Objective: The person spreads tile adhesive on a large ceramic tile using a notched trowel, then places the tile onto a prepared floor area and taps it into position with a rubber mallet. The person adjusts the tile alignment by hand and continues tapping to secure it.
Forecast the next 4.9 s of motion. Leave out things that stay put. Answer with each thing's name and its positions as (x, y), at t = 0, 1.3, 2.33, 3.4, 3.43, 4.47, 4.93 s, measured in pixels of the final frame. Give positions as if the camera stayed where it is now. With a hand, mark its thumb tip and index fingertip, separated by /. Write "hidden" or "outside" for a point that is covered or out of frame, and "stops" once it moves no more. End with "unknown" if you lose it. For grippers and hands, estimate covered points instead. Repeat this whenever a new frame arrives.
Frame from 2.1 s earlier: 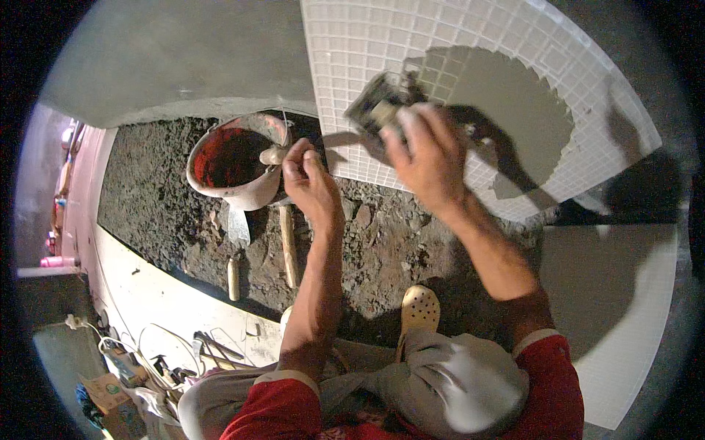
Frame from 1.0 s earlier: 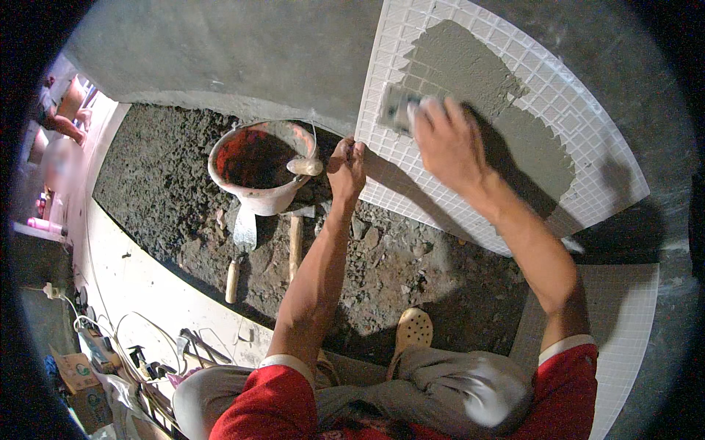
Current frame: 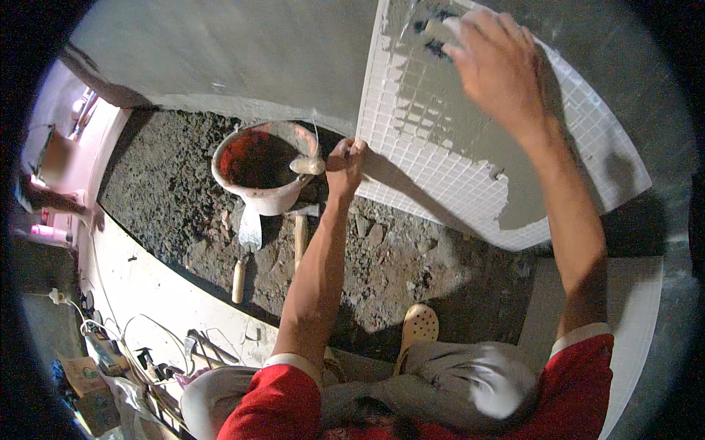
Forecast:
flat notched trowel: (437, 33) (453, 138) (470, 142) (541, 99) (544, 102) (593, 181) (618, 185)
left hand: (363, 141)/(356, 143) (355, 145)/(350, 141) (343, 145)/(339, 147) (347, 146)/(343, 146) (346, 146)/(342, 146) (367, 177)/(360, 169) (371, 180)/(362, 174)
right hand: (453, 48)/(453, 25) (464, 162)/(464, 139) (468, 155)/(482, 149) (520, 99)/(544, 103) (525, 103)/(548, 108) (589, 175)/(594, 182) (614, 183)/(617, 183)

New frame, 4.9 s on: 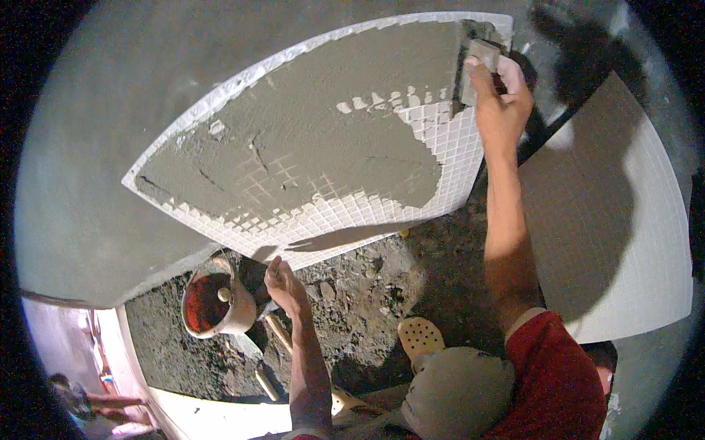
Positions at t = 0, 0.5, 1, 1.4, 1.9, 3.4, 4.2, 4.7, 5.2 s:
flat notched trowel: (477, 62) (304, 218) (256, 193) (305, 260) (215, 191) (389, 207) (325, 206) (258, 151) (267, 172)
left hand: (281, 262)/(277, 259) (257, 247)/(248, 238) (279, 317)/(277, 309) (240, 324)/(252, 313) (207, 336)/(225, 332) (284, 318)/(298, 324) (289, 316)/(297, 319) (287, 316)/(299, 318) (282, 304)/(292, 307)
right hand: (469, 66)/(477, 60) (315, 222)/(319, 208) (266, 202)/(261, 185) (314, 263)/(306, 257) (234, 199)/(220, 188) (392, 209)/(399, 202) (334, 218)/(335, 201) (289, 150)/(253, 137) (283, 180)/(266, 159)

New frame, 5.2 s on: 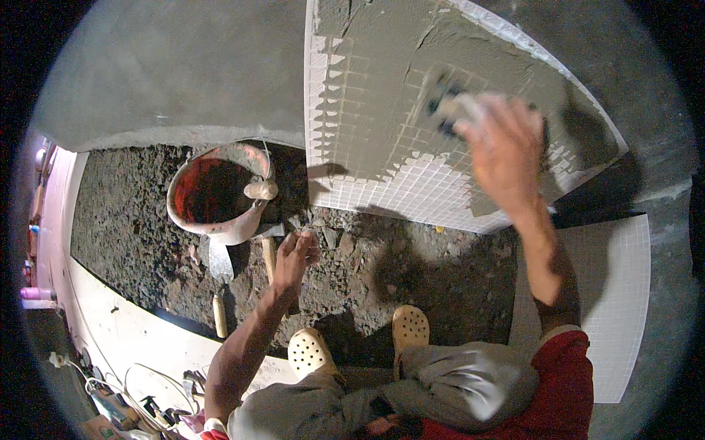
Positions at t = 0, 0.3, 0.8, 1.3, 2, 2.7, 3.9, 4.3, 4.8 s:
flat notched trowel: (453, 107) (427, 81) (354, 218) (352, 206) (379, 142) (363, 203) (434, 190) (348, 202) (394, 131)
left hand: (308, 235)/(310, 243) (311, 235)/(314, 247) (311, 241)/(317, 243) (271, 253)/(275, 250) (284, 261)/(288, 259) (296, 252)/(301, 253) stops
right hand: (463, 125)/(465, 98) (445, 103)/(440, 75) (363, 223)/(363, 209) (358, 214)/(358, 207) (394, 152)/(394, 143) (368, 208)/(368, 205) (430, 203)/(418, 192) (354, 207)/(355, 206) (403, 147)/(393, 134)

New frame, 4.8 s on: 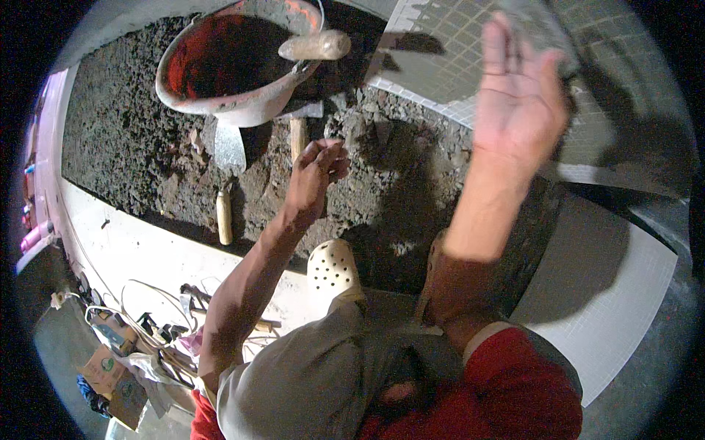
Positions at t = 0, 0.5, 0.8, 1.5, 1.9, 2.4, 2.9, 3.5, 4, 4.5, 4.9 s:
flat notched trowel: (536, 33) (416, 110) (410, 92) (459, 95) (650, 98) (665, 214) (648, 168) (609, 141) (645, 169) (646, 180) (648, 175)
left hand: (335, 147)/(339, 147) (332, 152)/(335, 150) (331, 149)/(336, 148) (334, 150)/(336, 153) (338, 148)/(341, 148) (352, 149)/(357, 151) (366, 170)/(364, 167) (461, 143)/(449, 142) (434, 147)/(421, 147) (444, 144)/(430, 142) (454, 143)/(436, 141)
right hand: (550, 59)/(526, 34) (416, 118)/(423, 112) (417, 100)/(421, 100) (467, 105)/(465, 102) (656, 115)/(655, 101) (664, 228)/(663, 212) (647, 169)/(648, 167) (601, 158)/(618, 149) (643, 168)/(645, 165) (644, 181)/(648, 182) (647, 172)/(649, 171)

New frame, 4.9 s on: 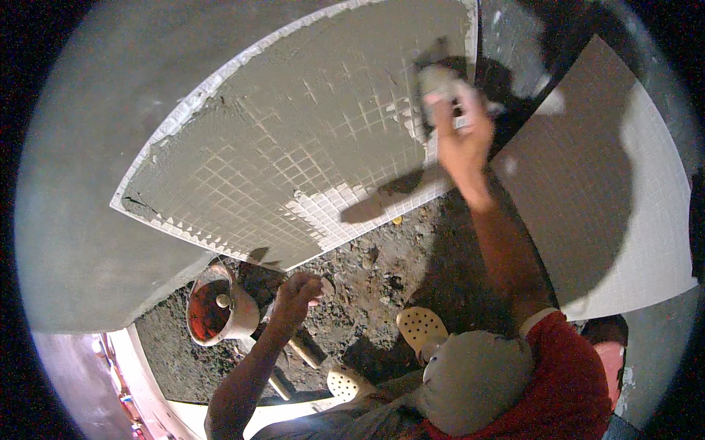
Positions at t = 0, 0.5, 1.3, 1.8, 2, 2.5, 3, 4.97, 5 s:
flat notched trowel: (437, 90) (327, 112) (214, 110) (160, 200) (147, 192) (316, 228) (219, 228) (310, 193) (309, 184)
left hand: (313, 282)/(317, 283) (310, 279)/(315, 280) (298, 291)/(304, 290) (300, 289)/(306, 285) (296, 289)/(300, 288) (286, 300)/(296, 300) (298, 297)/(305, 297) (292, 296)/(301, 296) (293, 295)/(301, 294)
right hand: (427, 95)/(438, 82) (356, 121)/(329, 100) (241, 122)/(219, 107) (175, 195)/(157, 185) (158, 188)/(145, 181) (335, 226)/(320, 224) (239, 224)/(220, 221) (336, 195)/(315, 189) (338, 195)/(317, 189)

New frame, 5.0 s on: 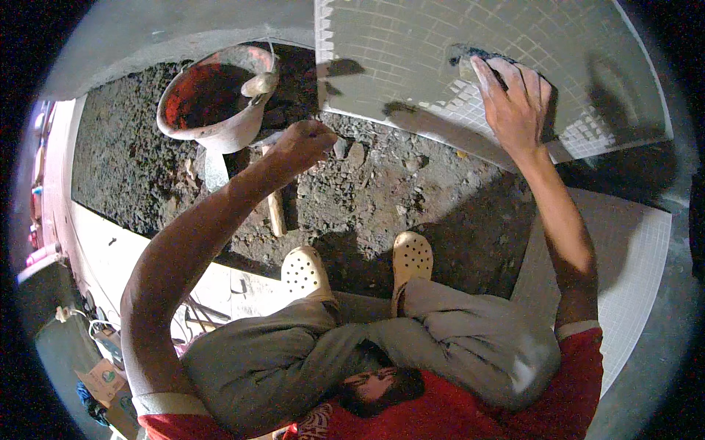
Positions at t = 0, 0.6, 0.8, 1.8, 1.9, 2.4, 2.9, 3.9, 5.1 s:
flat notched trowel: (471, 65) (453, 95) (393, 105) (159, 95) (152, 103) (136, 120) (185, 81) (168, 86) (190, 104)
pointed trowel with wooden handle: (257, 86) (257, 86) (257, 86) (251, 79) (255, 76) (262, 16) (251, 73) (296, 60) (285, 54)
left hand: (334, 139)/(333, 144) (297, 179)/(296, 178) (326, 197)/(338, 189) (167, 97)/(166, 96) (163, 102)/(164, 99) (142, 129)/(140, 121) (206, 96)/(182, 100) (178, 104)/(161, 95) (187, 143)/(188, 128)
right hand: (484, 98)/(475, 76) (463, 105)/(458, 83) (399, 114)/(402, 99) (262, 79)/(277, 64) (270, 72)/(280, 56) (316, 52)/(323, 23) (289, 134)/(293, 89) (344, 156)/(338, 119) (289, 121)/(287, 73)

